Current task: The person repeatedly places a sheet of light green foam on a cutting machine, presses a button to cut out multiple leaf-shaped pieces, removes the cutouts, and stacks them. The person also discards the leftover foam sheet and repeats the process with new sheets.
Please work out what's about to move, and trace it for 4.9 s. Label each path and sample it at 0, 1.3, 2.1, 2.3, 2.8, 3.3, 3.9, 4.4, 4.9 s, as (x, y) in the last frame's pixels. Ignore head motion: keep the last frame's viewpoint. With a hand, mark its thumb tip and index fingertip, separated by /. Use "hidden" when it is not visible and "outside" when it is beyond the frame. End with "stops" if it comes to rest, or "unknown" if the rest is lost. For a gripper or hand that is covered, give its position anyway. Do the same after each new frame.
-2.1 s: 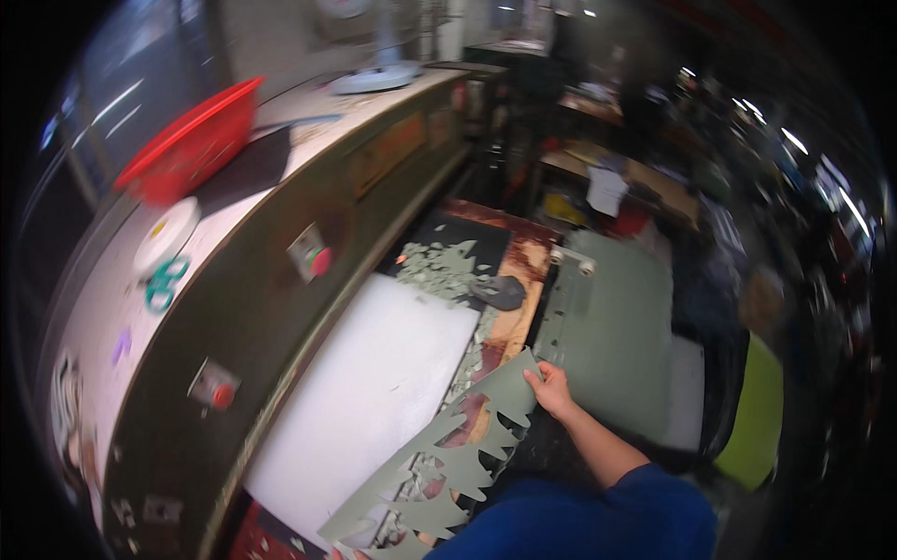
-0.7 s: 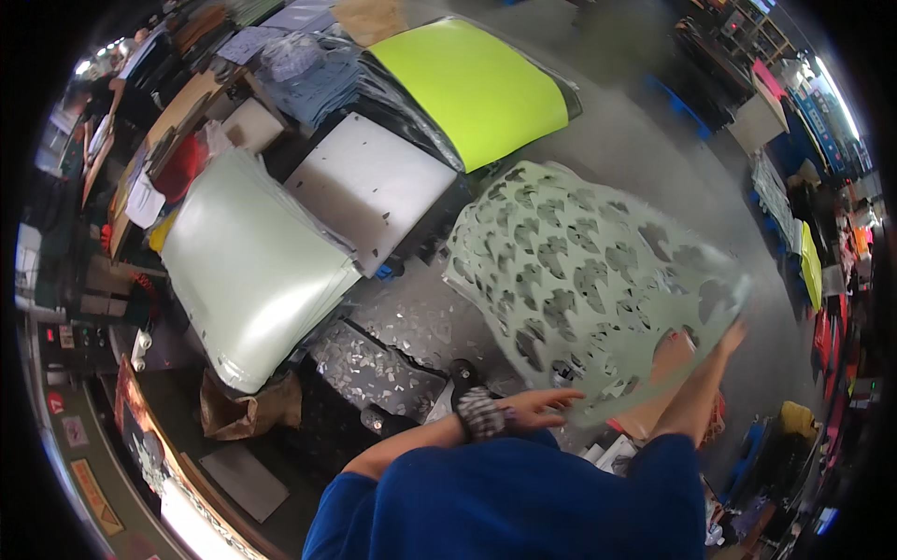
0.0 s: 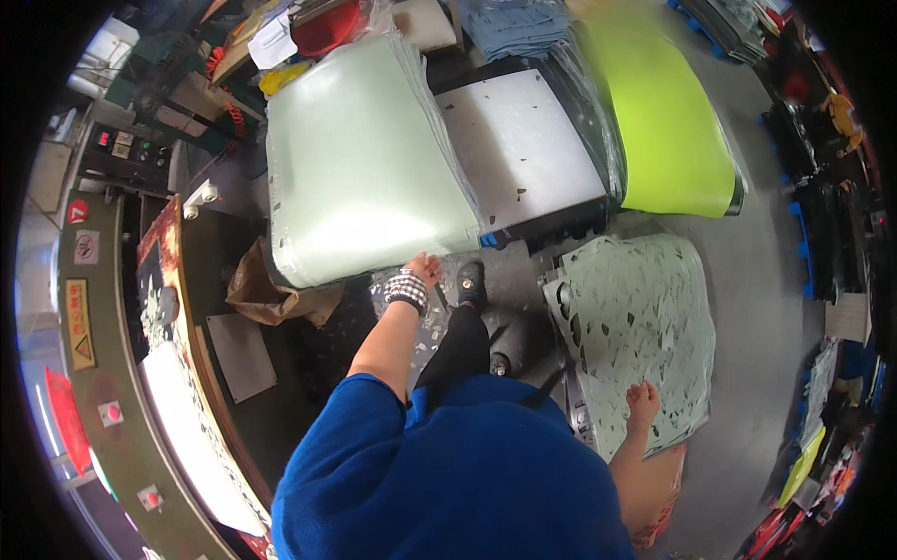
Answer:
light green foam sheet: (364, 168) (355, 367) (251, 431) (259, 430) (247, 433) (239, 438) (225, 431) (220, 430) (218, 429)
dark leaf-shaped cutting die: (168, 305) (168, 305) (168, 305) (168, 305) (168, 305) (168, 305) (177, 295) (176, 297) (153, 394)
left hand: (426, 254)/(434, 255) outside/(226, 531) (240, 520)/(253, 533) (306, 534)/(315, 541) (272, 534)/(267, 540) (288, 539)/(292, 543) (245, 496)/(234, 502) (249, 501)/(238, 505) (265, 517)/(256, 520)
right hand: (640, 384)/(637, 384) (410, 300)/(406, 245) (242, 353)/(256, 354) (231, 344)/(242, 346) (168, 374)/(168, 364) (193, 351)/(191, 342) (196, 289)/(175, 278) (172, 269)/(173, 293) (142, 367)/(155, 395)

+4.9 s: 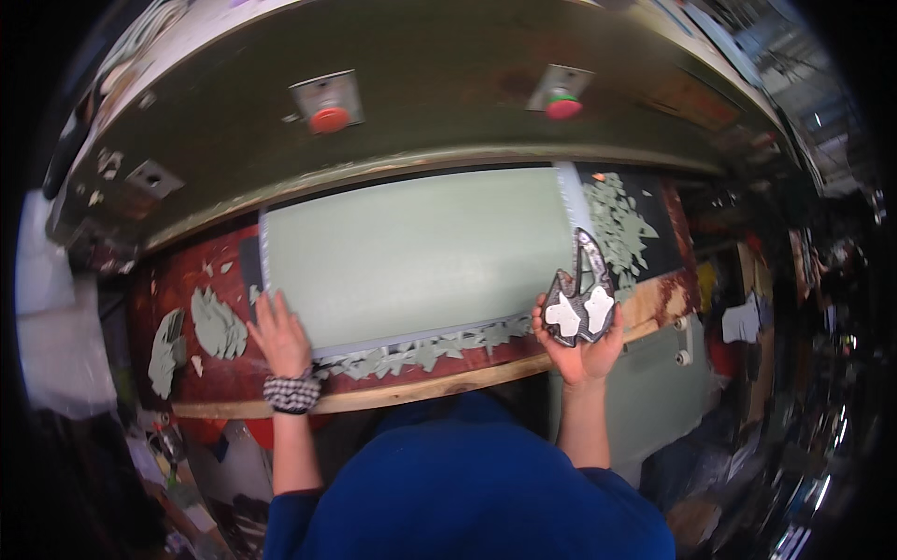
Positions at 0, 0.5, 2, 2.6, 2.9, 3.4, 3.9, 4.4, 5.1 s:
dark leaf-shaped cutting die: (579, 298) (393, 298) hidden hidden (309, 301) (341, 331) (367, 314) (427, 327) (397, 304)
red wooden sliding tray: (421, 367) (421, 367) (435, 326) (488, 299) (489, 326) (438, 401) (438, 401) (438, 401) (438, 368)
light green leaf-shaped cutout: hidden hidden hidden hidden hidden hidden (346, 357) (336, 348) (320, 379)
left hand: (291, 316)/(277, 292) (381, 310)/(370, 296) (312, 348)/(308, 343) (308, 343)/(300, 340) (310, 364)/(302, 363) (318, 367)/(311, 353) (322, 358)/(323, 359) (316, 359)/(308, 356) (289, 379)/(291, 376)
right hand: (621, 303)/(566, 276) (434, 302)/(393, 286) (566, 188)/(640, 192) (430, 340)/(434, 333) (430, 344)/(434, 345) (341, 369)/(344, 321) (378, 353)/(374, 306) (415, 376)/(441, 319) (547, 237)/(603, 219)

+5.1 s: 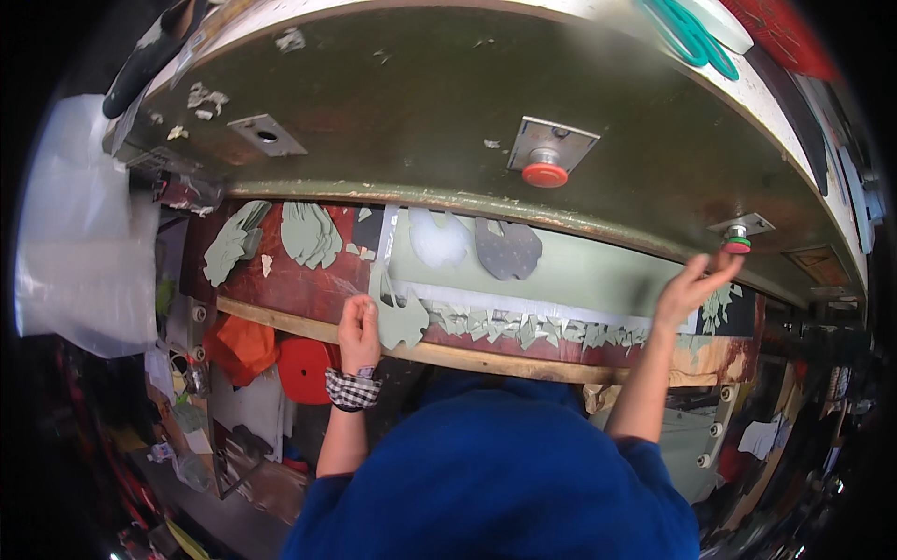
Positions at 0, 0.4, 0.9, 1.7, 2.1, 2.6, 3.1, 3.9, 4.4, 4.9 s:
dark leaf-shaped cutting die: (507, 249) (507, 249) (507, 249) (507, 249) (507, 249) (507, 249) (509, 283) (589, 292) (576, 262) hidden
red wooden sliding tray: (512, 347) (503, 307) (482, 255) (499, 372) (499, 372) (499, 372) (499, 372) (499, 372) (510, 368) (521, 314)
light green leaf-shaped cutout: (401, 316) (429, 280) (459, 274) (524, 261) (514, 355) (319, 260) (301, 255) (301, 255) (301, 255) hidden
left hand: (369, 305)/(371, 303) (404, 261)/(397, 256) (431, 252)/(426, 257) (476, 334)/(476, 326) (459, 373)/(465, 361) (285, 289)/(282, 281) (446, 302)/(445, 290) (474, 279)/(467, 268) (458, 310)/(461, 298) (464, 276)/(464, 272)
right hand: (687, 249)/(728, 253) (706, 232)/(755, 250) (576, 296)/(582, 291) (480, 330)/(483, 328) (527, 377)/(525, 379) (563, 360)/(569, 344) (501, 320)/(536, 271) (574, 326)/(627, 290) (638, 262)/(696, 241) (692, 227)/(747, 239)

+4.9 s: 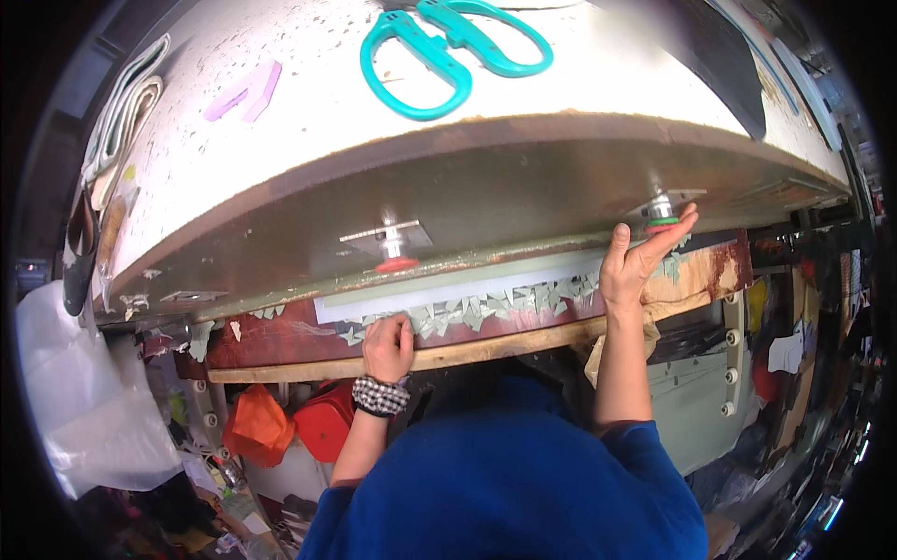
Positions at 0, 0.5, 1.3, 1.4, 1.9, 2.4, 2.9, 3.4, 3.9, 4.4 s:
dark leaf-shaped cutting die: hidden hidden (490, 253) (497, 252) (556, 235) (550, 253) (549, 227) (549, 227) (549, 227) (580, 274)
red wooden sliding tray: (476, 332) (528, 308) (499, 361) (499, 361) (499, 361) (499, 361) (494, 318) (503, 302) (512, 324) (525, 350)
left hand: (407, 326)/(406, 322) (405, 334)/(400, 335) (416, 306)/(414, 299) (430, 294)/(424, 292) (451, 263)/(444, 266) (445, 268)/(439, 254) (454, 319)/(454, 313) (451, 310)/(449, 306) (460, 336)/(455, 329) (514, 317)/(512, 308)
right hand: (615, 226)/(687, 219) (519, 330)/(520, 319) (480, 283)/(507, 246) (497, 277)/(513, 241) (579, 249)/(562, 227) (542, 277)/(581, 239) (629, 168)/(697, 157) (570, 272)/(602, 248) (563, 290)/(572, 273) (573, 310)/(607, 252)

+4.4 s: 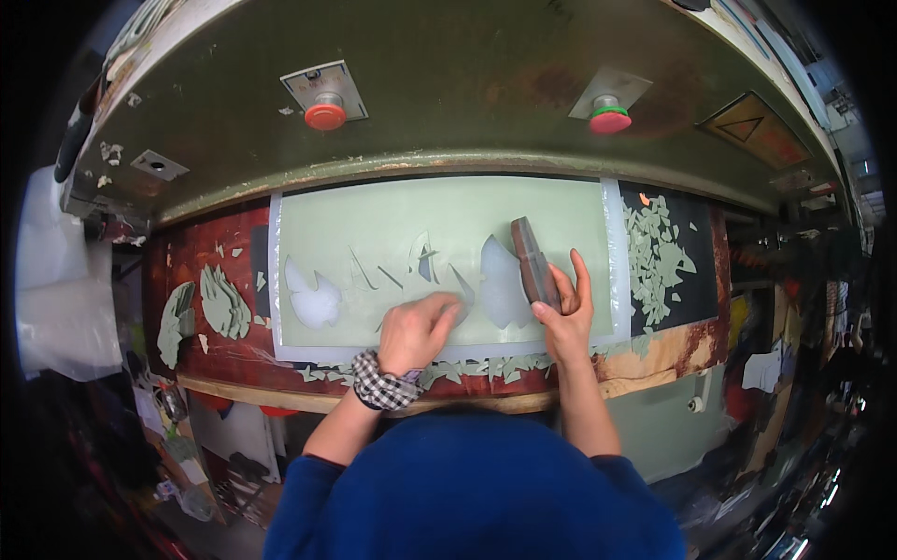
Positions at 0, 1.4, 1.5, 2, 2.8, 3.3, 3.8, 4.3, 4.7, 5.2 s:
dark leaf-shaped cutting die: (534, 266) (570, 247) (567, 242) (551, 222) (525, 194) (533, 254) (616, 303) (664, 314) (649, 331) (650, 341)
red wooden sliding tray: (455, 388) (455, 388) (455, 388) (452, 303) (460, 273) (434, 357) stops
light green leaf-shaped cutout: hidden (498, 249) (498, 249) (498, 249) (498, 249) (498, 249) (498, 249) (487, 300) (485, 294) (477, 271)
left hand: (460, 309)/(459, 300) (447, 312)/(463, 295) (443, 324)/(460, 308) (404, 293)/(411, 281) (397, 308)/(394, 296) (457, 304)/(465, 272) (513, 339)/(507, 321) (465, 294)/(453, 292) (481, 334)/(490, 299) (460, 288)/(475, 259)
right hand: (525, 306)/(571, 251) (573, 262)/(610, 231) (581, 253)/(615, 227) (545, 131)/(629, 127) (480, 291)/(487, 290) (515, 281)/(562, 243) (625, 333)/(615, 308) (664, 332)/(665, 320) (626, 332)/(650, 323) (543, 353)/(546, 351)

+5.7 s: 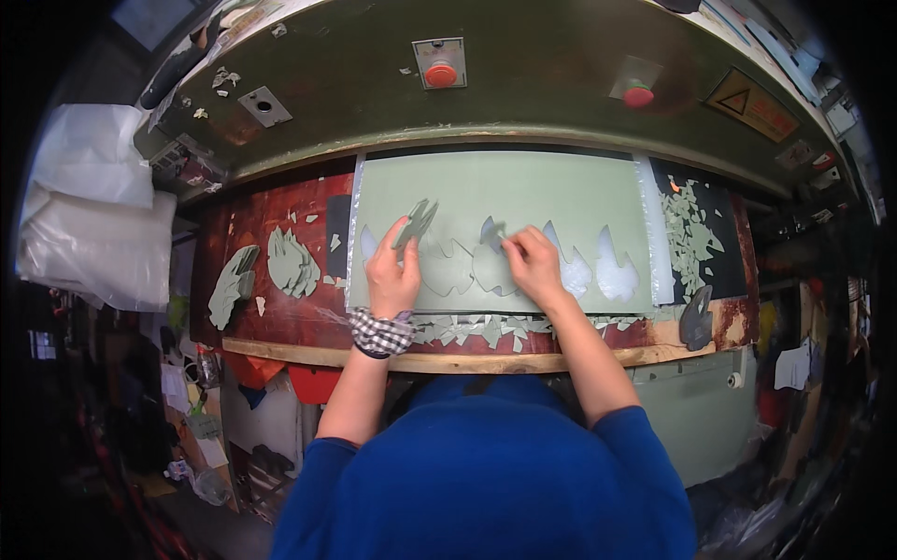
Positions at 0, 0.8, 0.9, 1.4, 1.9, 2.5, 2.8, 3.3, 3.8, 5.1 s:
light green leaf-shaped cutout: (444, 267) (444, 267) (444, 267) (444, 267) (444, 267) (444, 267) (444, 267) (444, 267) (400, 224) (308, 258)
light green leaf-shaped cutout: (492, 262) (515, 265) (557, 280) (591, 299) (514, 279) (509, 248) (288, 253) (286, 262) (286, 262) hidden
light green leaf-shaped cutout: (415, 227) (498, 222) (500, 224) (523, 255) (516, 249) (507, 249) (287, 254) (286, 262) (286, 262) hidden
left hand: (411, 243)/(406, 218) (482, 260)/(508, 238) (485, 262)/(509, 243) (496, 302)/(518, 269) (509, 256)/(499, 238) (499, 264)/(487, 238) (288, 256)/(270, 249) (394, 273)/(383, 249) (358, 218)/(379, 222) (299, 282)/(292, 271)
right hand: (505, 245)/(515, 250) (560, 259)/(553, 262) (605, 286)/(598, 284) (628, 311)/(618, 313) (615, 309)/(593, 331) (566, 310)/(560, 318) (544, 304)/(541, 312) (512, 317)/(508, 322) (507, 319)/(501, 318) (503, 358)/(501, 333)

